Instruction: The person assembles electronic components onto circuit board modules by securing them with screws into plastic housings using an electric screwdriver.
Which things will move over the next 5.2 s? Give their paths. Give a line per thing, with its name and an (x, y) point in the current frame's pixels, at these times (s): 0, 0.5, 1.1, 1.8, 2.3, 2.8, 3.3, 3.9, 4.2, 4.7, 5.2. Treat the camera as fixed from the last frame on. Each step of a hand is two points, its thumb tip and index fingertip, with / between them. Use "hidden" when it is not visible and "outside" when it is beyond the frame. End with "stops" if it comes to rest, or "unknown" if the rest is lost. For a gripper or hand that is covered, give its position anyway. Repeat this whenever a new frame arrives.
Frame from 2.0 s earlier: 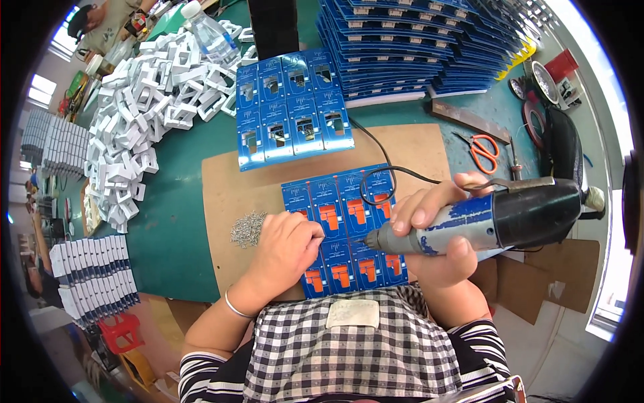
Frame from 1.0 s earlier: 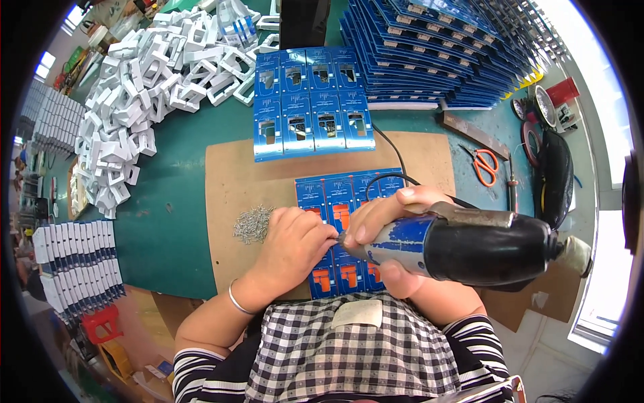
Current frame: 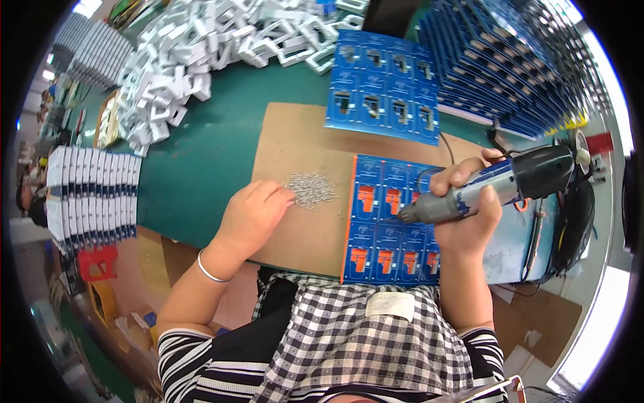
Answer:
blue, grey and black electric screwdriver: (491, 187) (539, 231) (543, 238) (528, 247) (506, 237) (505, 193) (543, 229) (547, 247) (541, 246) (520, 247) (511, 237)
left hand: (286, 205)/(288, 199) (356, 223)/(354, 218) (378, 224)/(387, 217) (384, 226)/(390, 216) (388, 228)/(392, 218) (299, 172)/(299, 164) (286, 168)/(286, 163) (385, 225)/(390, 220) (386, 227)/(390, 220) (390, 226)/(394, 216) (384, 221)/(385, 210)
right hand: (493, 186)/(487, 147) (535, 242)/(533, 183) (528, 250)/(533, 186) (471, 252)/(507, 179) (418, 232)/(459, 180) (474, 205)/(488, 154) (533, 239)/(535, 180) (533, 259)/(542, 199) (515, 263)/(532, 198) (454, 252)/(497, 177) (443, 242)/(471, 184)

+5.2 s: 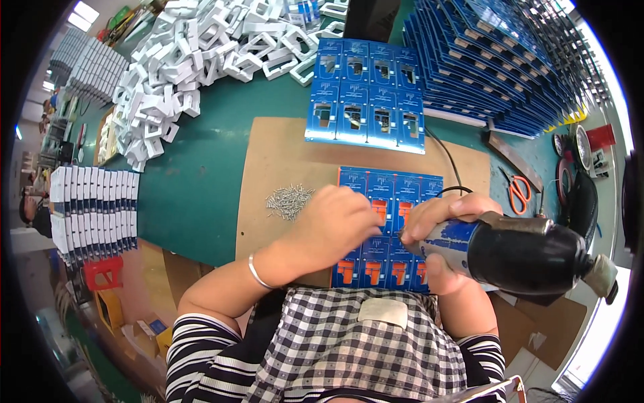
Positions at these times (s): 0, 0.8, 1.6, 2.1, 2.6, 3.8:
blue, grey and black electric screwdriver: (498, 254) (539, 238) (537, 248) (544, 262) (541, 260) (526, 222)
left hand: (373, 233)/(374, 222) (280, 191)/(280, 185) (323, 213)/(327, 209) (393, 237)/(402, 231) (395, 237)/(402, 229) (307, 176)/(311, 167)
right hand: (423, 260)/(455, 197) (526, 255)/(528, 187) (530, 265)/(537, 200) (528, 274)/(538, 213) (515, 278)/(530, 214) (463, 235)/(491, 183)

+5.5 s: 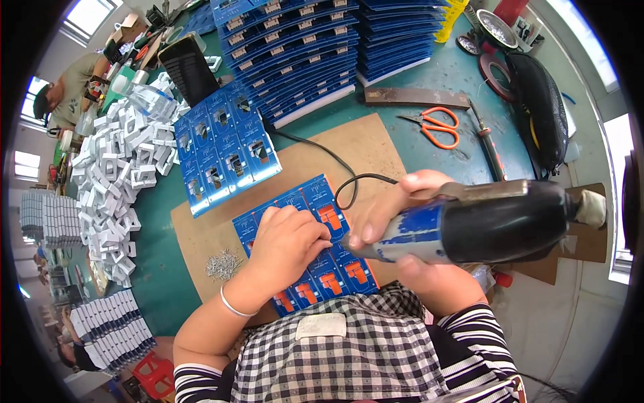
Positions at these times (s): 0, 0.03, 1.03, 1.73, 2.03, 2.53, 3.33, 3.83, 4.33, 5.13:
blue, grey and black electric screwdriver: (455, 226) (451, 229) (399, 196) (411, 216) (445, 216) (485, 215) (484, 221) (469, 222) (462, 222) (423, 227)
left hand: (322, 245)/(323, 238) (323, 246)/(322, 238) (211, 233)/(209, 228) (228, 244)/(227, 242) (215, 247)/(213, 246) (327, 243)/(329, 236) (340, 235)/(343, 227) (340, 236)/(341, 227) (343, 235)/(342, 227) (313, 258)/(310, 236)
right hand: (385, 266)/(400, 167) (373, 266)/(386, 168) (335, 250)/(341, 162) (383, 253)/(367, 155) (404, 257)/(406, 149) (441, 257)/(454, 154) (422, 256)/(445, 164) (382, 255)/(401, 168) (383, 250)/(404, 170) (340, 256)/(349, 187)

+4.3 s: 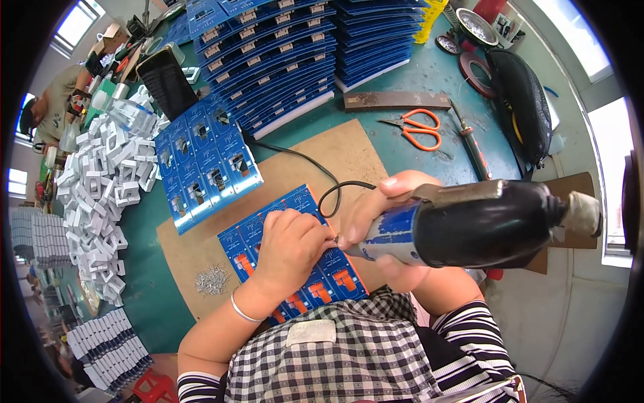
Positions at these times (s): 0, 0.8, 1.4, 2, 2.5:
blue, grey and black electric screwdriver: (448, 229) (408, 236) (392, 149) (395, 159) (411, 167)
blue circuit board panel on orange housings: (295, 258) (295, 258) (293, 258) (297, 254) (310, 259)
left hand: (329, 244)/(327, 236) (300, 268)/(296, 247) (295, 301)/(289, 280) (257, 308)/(245, 278) (272, 317)/(255, 278)
right hand: (370, 260)/(386, 180) (327, 267)/(332, 200) (375, 163)/(381, 142) (380, 206)/(383, 169) (361, 264)/(355, 229)

